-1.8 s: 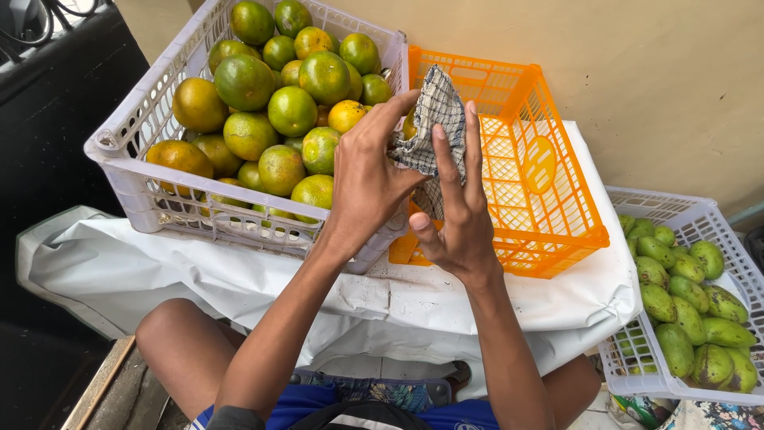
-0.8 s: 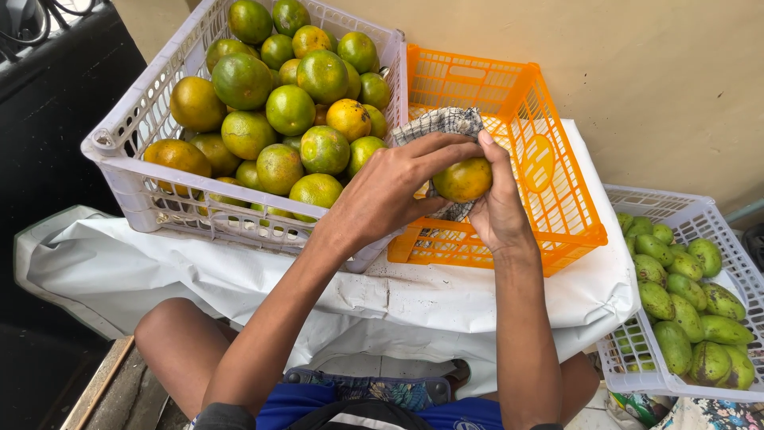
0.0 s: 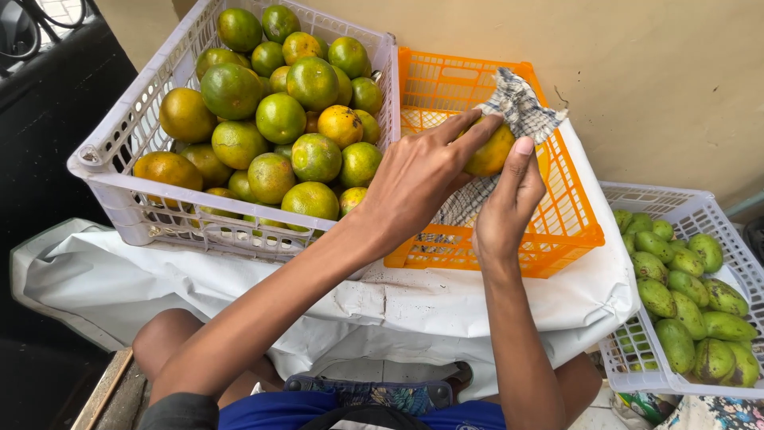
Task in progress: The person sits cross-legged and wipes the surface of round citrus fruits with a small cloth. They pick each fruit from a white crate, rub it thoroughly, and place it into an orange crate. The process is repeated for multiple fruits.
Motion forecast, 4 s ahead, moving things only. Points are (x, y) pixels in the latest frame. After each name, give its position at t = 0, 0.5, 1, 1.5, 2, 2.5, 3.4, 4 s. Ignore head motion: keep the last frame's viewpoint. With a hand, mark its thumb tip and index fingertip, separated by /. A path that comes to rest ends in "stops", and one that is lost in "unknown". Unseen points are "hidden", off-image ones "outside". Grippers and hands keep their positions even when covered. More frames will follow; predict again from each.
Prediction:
checkered cloth: (516, 110) (492, 188) (468, 215) (471, 217) (469, 216) (489, 188) (512, 146) (461, 120)
yellow-green citrus fruit: (487, 148) (477, 46) (432, 83) (408, 102) (413, 99) stops
green citrus fruit: (312, 82) (312, 82) (312, 82) (312, 82) (312, 75) (311, 69) (453, 148) (445, 150)
left hand: (462, 174)/(500, 119) (454, 85)/(458, 42) (421, 113)/(427, 108) (410, 112)/(414, 109) (389, 64)/(396, 30) (309, 112)/(326, 51) (472, 194)/(445, 121) (459, 195)/(445, 119)
right hand: (527, 152)/(496, 136) (502, 165)/(514, 193) (480, 187)/(476, 204) (472, 193)/(477, 199) (471, 195)/(476, 203) (500, 190)/(494, 156) (544, 134)/(545, 126) (472, 158)/(466, 122)

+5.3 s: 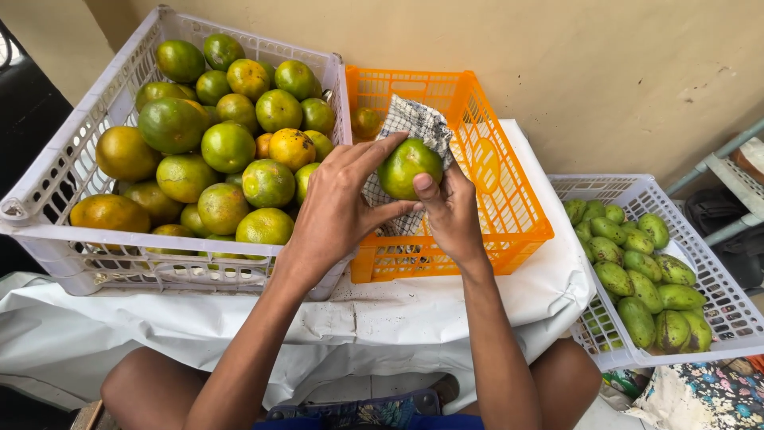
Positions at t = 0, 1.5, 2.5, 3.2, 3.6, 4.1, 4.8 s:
checkered cloth: (415, 129) (398, 134) (416, 148) (409, 143) (421, 144) (415, 144) (395, 148)
green citrus fruit: (409, 168) (395, 182) (395, 176) (394, 175) (397, 175) (403, 182) (377, 165)
left hand: (410, 205)/(405, 129) (393, 209)/(397, 148) (393, 208)/(394, 132) (394, 203)/(395, 123) (407, 208)/(403, 139) (415, 213)/(399, 142) (400, 198)/(381, 128)
right hand: (422, 177)/(415, 157) (386, 190)/(404, 142) (381, 198)/(403, 146) (396, 189)/(406, 143) (407, 183)/(411, 160) (442, 176)/(411, 134) (409, 208)/(402, 140)

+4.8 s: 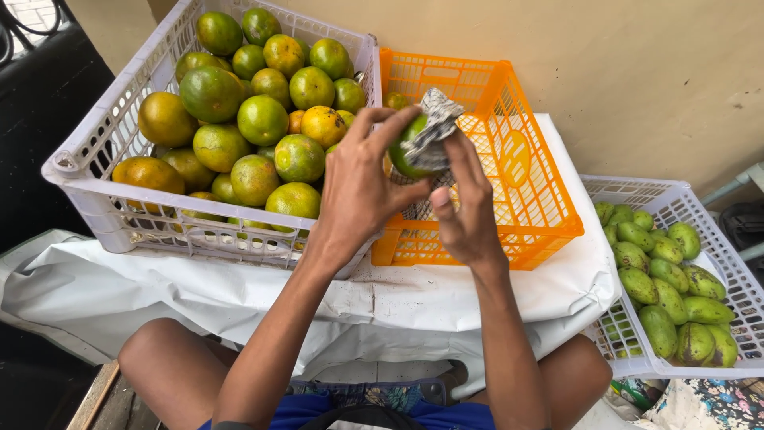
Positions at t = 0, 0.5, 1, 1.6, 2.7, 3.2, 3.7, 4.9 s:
checkered cloth: (433, 129) (423, 136) (431, 136) (424, 142) (439, 143) (451, 141) (448, 140) (449, 135)
green citrus fruit: (414, 146) (401, 128) (413, 146) (399, 129) (422, 165) (421, 144) (431, 162) (417, 146)
left hand: (431, 182)/(420, 109) (414, 176)/(408, 101) (424, 183)/(420, 109) (411, 175)/(404, 98) (417, 188)/(429, 117) (428, 175)/(417, 99) (435, 192)/(424, 114) (423, 183)/(417, 106)
right hand: (444, 190)/(439, 123) (428, 195)/(429, 122) (437, 191)/(434, 121) (429, 195)/(431, 123) (441, 195)/(445, 126) (439, 189)/(445, 129) (445, 193)/(456, 125) (460, 164)/(450, 120)

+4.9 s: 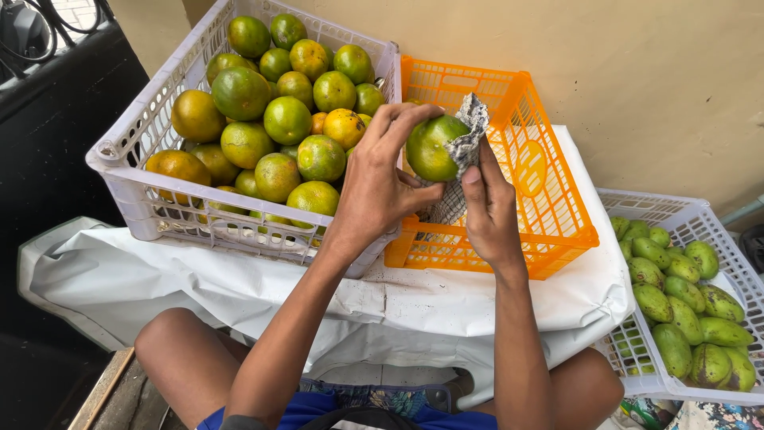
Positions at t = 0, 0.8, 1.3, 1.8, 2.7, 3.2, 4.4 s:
checkered cloth: (468, 139) (452, 131) (481, 132) (479, 146) (475, 151) (488, 168) (479, 171)
green citrus fruit: (437, 148) (427, 146) (459, 163) (448, 154) (443, 158) (452, 159) (446, 155)
left hand: (441, 184)/(440, 109) (446, 185)/(433, 108) (456, 199)/(463, 124) (449, 185)/(463, 117) (445, 190)/(456, 120) (471, 199)/(470, 121) (459, 195)/(466, 120)
right hand: (479, 167)/(470, 125) (450, 192)/(460, 126) (473, 180)/(465, 155) (473, 179)/(483, 142) (447, 182)/(474, 145) (448, 193)/(489, 174) (448, 189)/(471, 187)

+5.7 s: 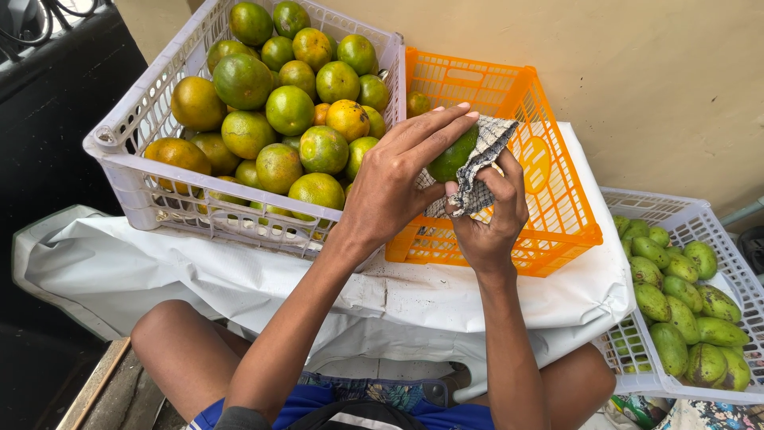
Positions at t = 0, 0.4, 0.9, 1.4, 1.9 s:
checkered cloth: (482, 162) (494, 134) (498, 128) (466, 150) (465, 145)
green citrus fruit: (451, 152) (464, 164) (471, 165) (434, 139) (446, 164)
left hand: (451, 187)/(477, 116) (471, 194)/(486, 124) (480, 202)/(490, 130) (451, 174)/(443, 96) (458, 198)/(454, 127)
right hand: (452, 185)/(478, 169) (463, 191)/(489, 137) (448, 193)/(473, 143) (450, 179)/(473, 142) (448, 183)/(468, 134)

